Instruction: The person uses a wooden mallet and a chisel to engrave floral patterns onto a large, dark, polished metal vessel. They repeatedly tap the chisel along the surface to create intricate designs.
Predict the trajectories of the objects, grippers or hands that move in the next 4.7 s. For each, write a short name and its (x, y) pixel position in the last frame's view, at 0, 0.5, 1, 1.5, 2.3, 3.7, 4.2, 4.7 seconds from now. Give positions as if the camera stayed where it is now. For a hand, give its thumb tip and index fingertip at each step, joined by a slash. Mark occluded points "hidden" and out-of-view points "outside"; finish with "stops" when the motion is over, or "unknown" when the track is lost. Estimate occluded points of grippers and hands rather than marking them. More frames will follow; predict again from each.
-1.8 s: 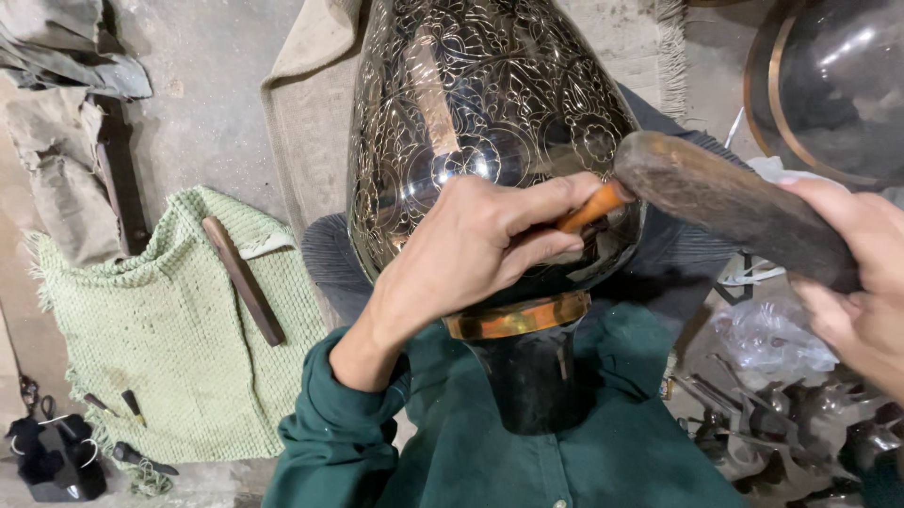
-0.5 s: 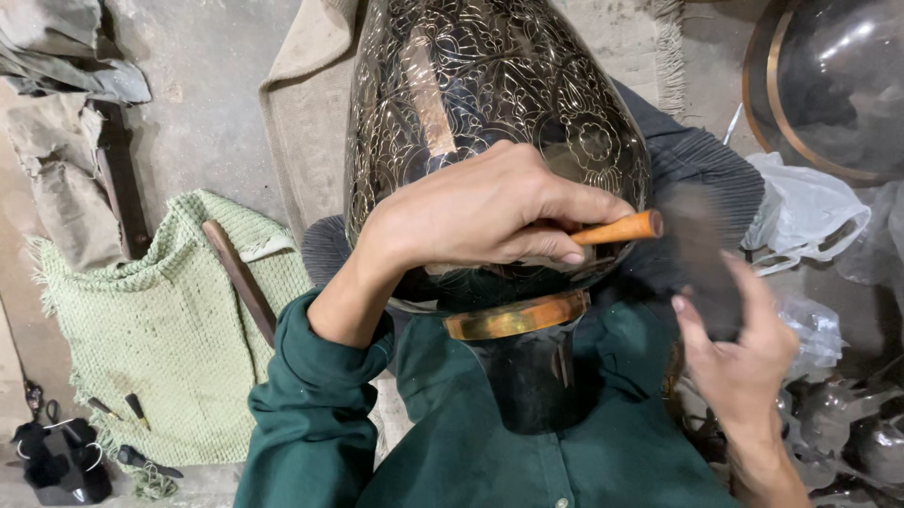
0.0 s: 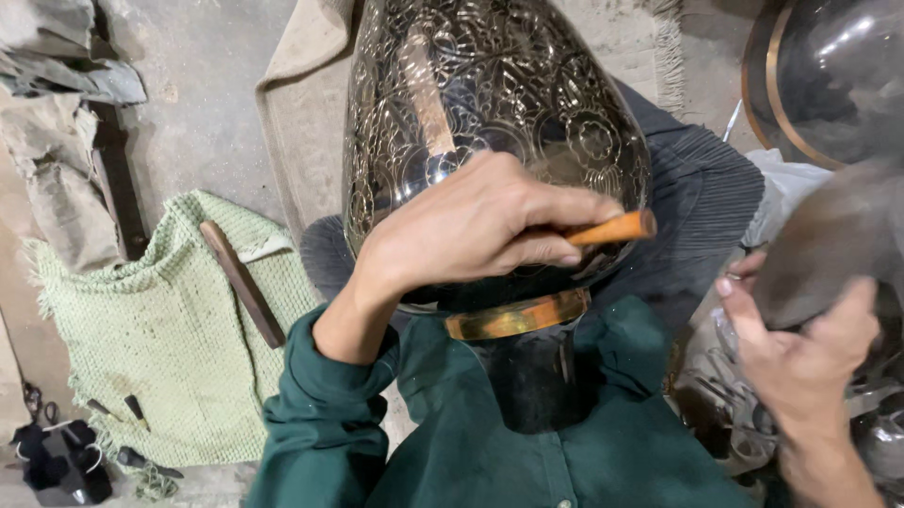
orange-handled chisel: (605, 231) (562, 206) (491, 227) (515, 191) (523, 194) (475, 237) hidden hidden
long flat wooden mallet: (819, 254) (819, 155) (682, 173) (697, 139) (721, 145) (641, 171) (567, 215) (588, 198)
left hand: (588, 265)/(625, 211) (563, 239)/(571, 179) (514, 237)/(487, 201) (537, 221)/(520, 156) (542, 228)/(531, 165) (497, 235)/(472, 220) (491, 254)/(471, 253) (504, 249)/(484, 248)
right hand: (720, 285)/(774, 238) (786, 241)/(802, 154) (785, 189)/(755, 112) (786, 186)/(745, 98) (800, 205)/(761, 108) (745, 171)/(704, 103) (759, 185)/(641, 131) (739, 193)/(673, 113)

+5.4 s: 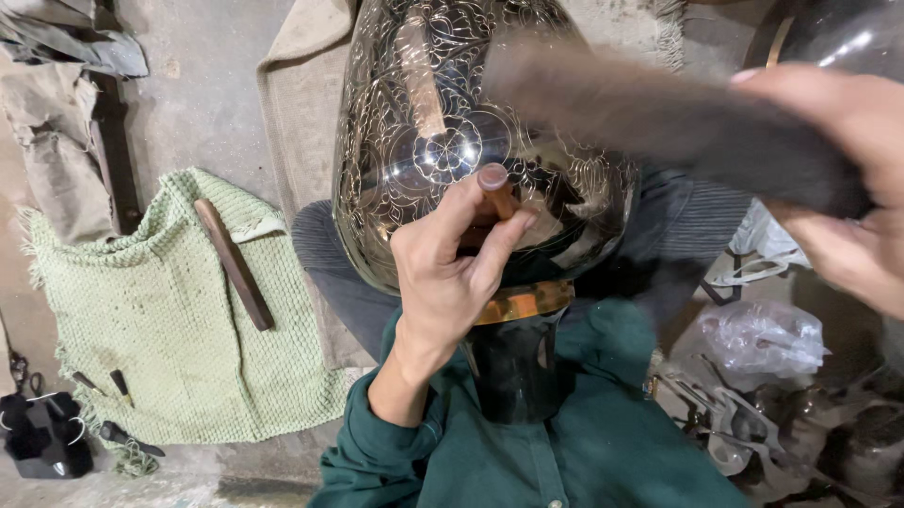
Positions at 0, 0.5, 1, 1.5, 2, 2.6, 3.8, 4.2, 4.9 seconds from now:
large dark engraved metal vase: (486, 162) (486, 162) (486, 162) (486, 162) (486, 162) (486, 162) (440, 188) (438, 184) (500, 148)
orange-handled chisel: (501, 198) (559, 188) (596, 211) (492, 201) hidden hidden (302, 256) (312, 260) (325, 193)
long flat wooden mallet: (685, 124) (775, 138) (733, 221) (672, 187) (645, 180) (546, 234) (609, 144) (601, 150) (689, 198)
left hand: (527, 210)/(503, 165) (562, 228)/(571, 171) (579, 244)/(599, 200) (520, 215)/(497, 190) (512, 230)/(491, 220) (496, 256)/(485, 247) (315, 254)/(318, 252) (319, 256)/(320, 250) (321, 213)/(322, 194)
right hand: (781, 192)/(740, 88) (786, 217)/(778, 140) (751, 261)/(790, 199) (739, 248)/(722, 170) (786, 198)/(735, 123) (753, 211)/(653, 137) (577, 183)/(602, 139) (577, 164)/(593, 119) (663, 195)/(690, 154)

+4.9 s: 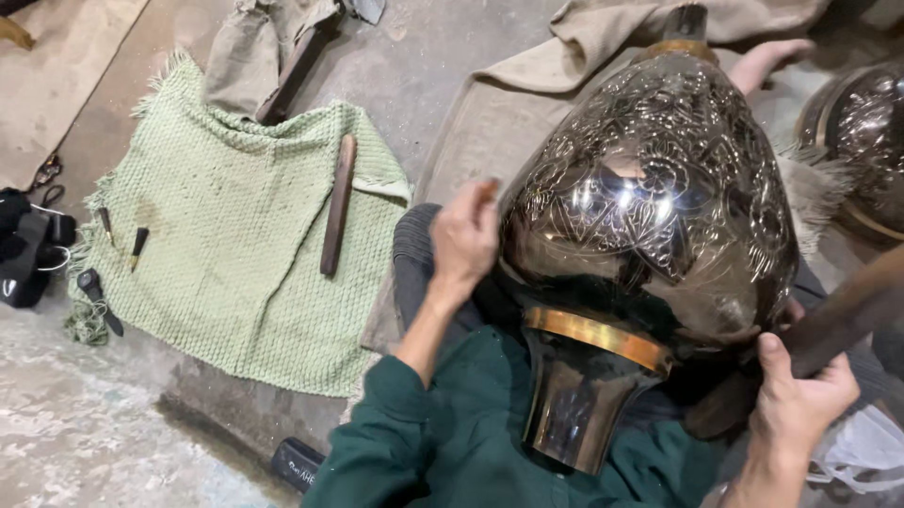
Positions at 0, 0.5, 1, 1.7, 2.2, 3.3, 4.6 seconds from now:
large dark engraved metal vase: (643, 233) (644, 240) (594, 240) (735, 232) (739, 221) (714, 296) (697, 241)
orange-handled chisel: (490, 188) hidden hidden (736, 429) (723, 416) outside (721, 500)
long flat wooden mallet: (812, 339) (704, 417) (663, 424) (728, 387) (789, 350) stops
left hand: (477, 200)/(485, 188) (346, 238)/(328, 233) (443, 204)/(424, 227) (753, 407)/(729, 404) (743, 398)/(720, 395) outside/(690, 504) (732, 490)/(709, 473)
right hand: (762, 335)/(792, 316) (688, 383)/(732, 387) (636, 351)/(669, 353) (677, 329)/(708, 284) (853, 383)/(876, 371) (838, 267)/(814, 243) (804, 152)/(814, 128)

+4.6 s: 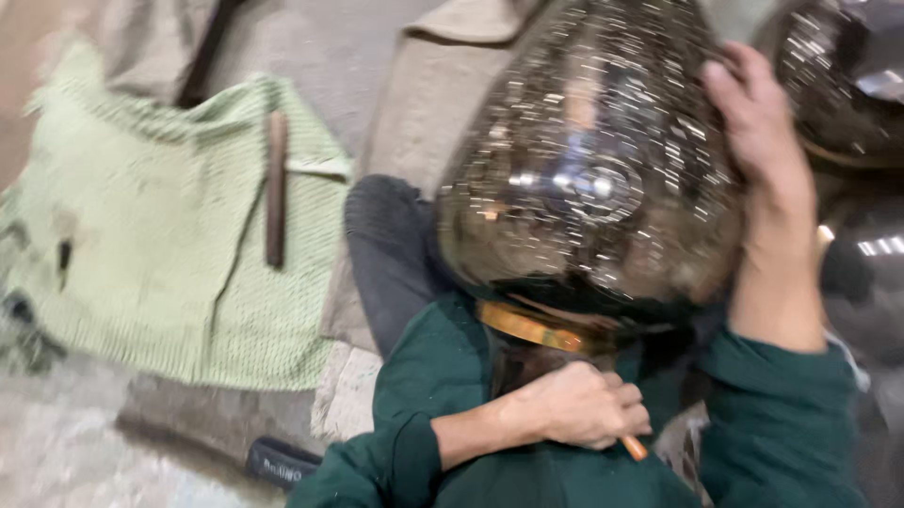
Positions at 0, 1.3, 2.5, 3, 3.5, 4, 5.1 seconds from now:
orange-handled chisel: (631, 446) (408, 158) (591, 163) (624, 159) (641, 168) (604, 170) (610, 174)
long flat wooden mallet: (689, 291) (689, 291) (773, 404) (779, 285) outside (816, 133) (816, 113)
left hand: (642, 435)/(622, 420) (427, 149)/(443, 141) (615, 199)/(607, 151) (636, 199)/(644, 126) (637, 210)/(648, 151) (617, 199)/(614, 143) (634, 202)/(614, 139)
right hand: (711, 71)/(725, 42) (751, 201)/(704, 173) (780, 421)/(780, 376) (753, 345)/(797, 310) (864, 244)/(893, 211) (893, 207)/outside outside

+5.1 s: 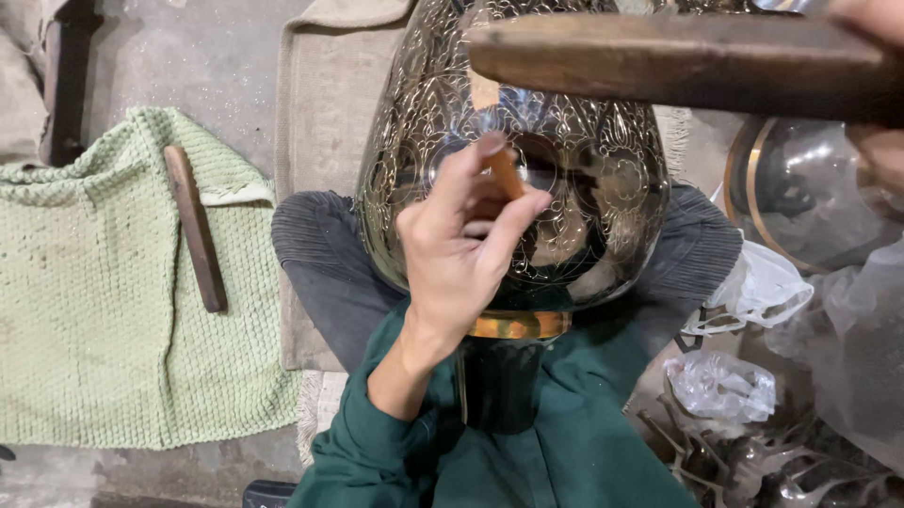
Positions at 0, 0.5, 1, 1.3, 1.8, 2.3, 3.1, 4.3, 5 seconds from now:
orange-handled chisel: (504, 171) (516, 173) (592, 189) (617, 209) (607, 194) (610, 197) (516, 140) (473, 187) (536, 176)
long flat wooden mallet: (692, 63) (720, 56) (763, 179) (803, 225) (704, 246) (829, 256) (750, 68) (681, 107) (670, 99)
left hand: (536, 194)/(498, 134) (537, 209)/(518, 169) (581, 230)/(608, 169) (590, 253)/(632, 199) (581, 235)/(629, 174) (579, 239)/(623, 184) (536, 177)/(516, 120) (512, 200)/(472, 150) (549, 201)/(532, 155)
right hand: (799, 117)/(786, 71) (785, 116)/(792, 71) (795, 239)/(826, 202) (746, 297)/(796, 279) (715, 293)/(749, 277) (763, 273)/(788, 258) (748, 177)/(743, 126) (729, 150)/(728, 99) (715, 144)/(720, 93)

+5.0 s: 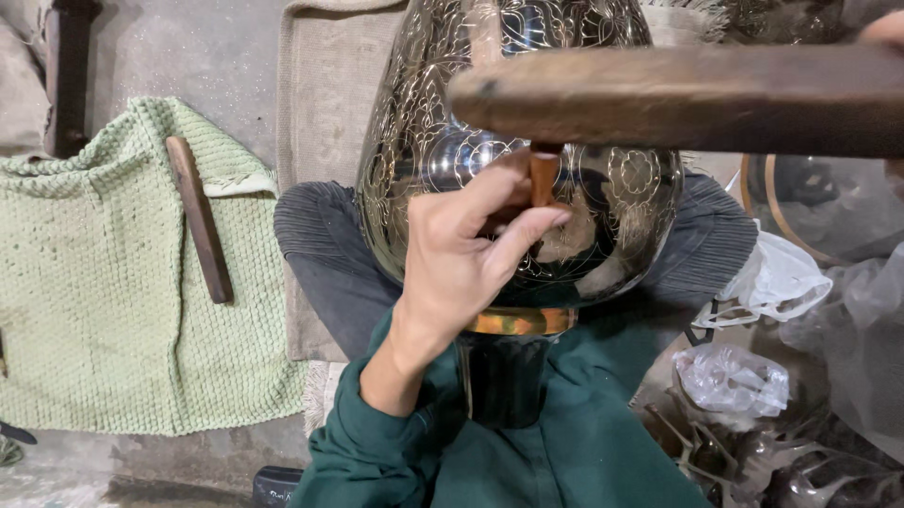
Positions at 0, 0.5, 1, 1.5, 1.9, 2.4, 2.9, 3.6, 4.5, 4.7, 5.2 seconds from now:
orange-handled chisel: (542, 179) (497, 212) (538, 202) (624, 214) (615, 218) (648, 274) (659, 283) (642, 296) (531, 223) (502, 220) (524, 216)
long flat wooden mallet: (685, 99) (675, 116) (671, 127) (761, 212) (824, 198) (733, 299) (740, 344) (733, 357) (742, 287) (683, 226) (667, 153)
left hand: (555, 205)/(538, 158) (539, 222)/(510, 204) (558, 226)/(539, 217) (606, 254)/(631, 201) (604, 262)/(621, 211) (608, 299)/(655, 261) (622, 311)/(673, 282) (601, 312)/(682, 295) (553, 241)/(534, 186) (537, 232)/(501, 200) (549, 229)/(529, 182)
right hand: (734, 141)/(740, 87) (724, 136)/(737, 81) (729, 139)/(750, 86) (779, 284)/(822, 251) (749, 265)/(795, 257) (705, 323)/(748, 321) (677, 342)/(713, 345) (676, 344)/(716, 341) (715, 324)/(758, 300) (739, 300)/(752, 225) (778, 227)/(755, 145)

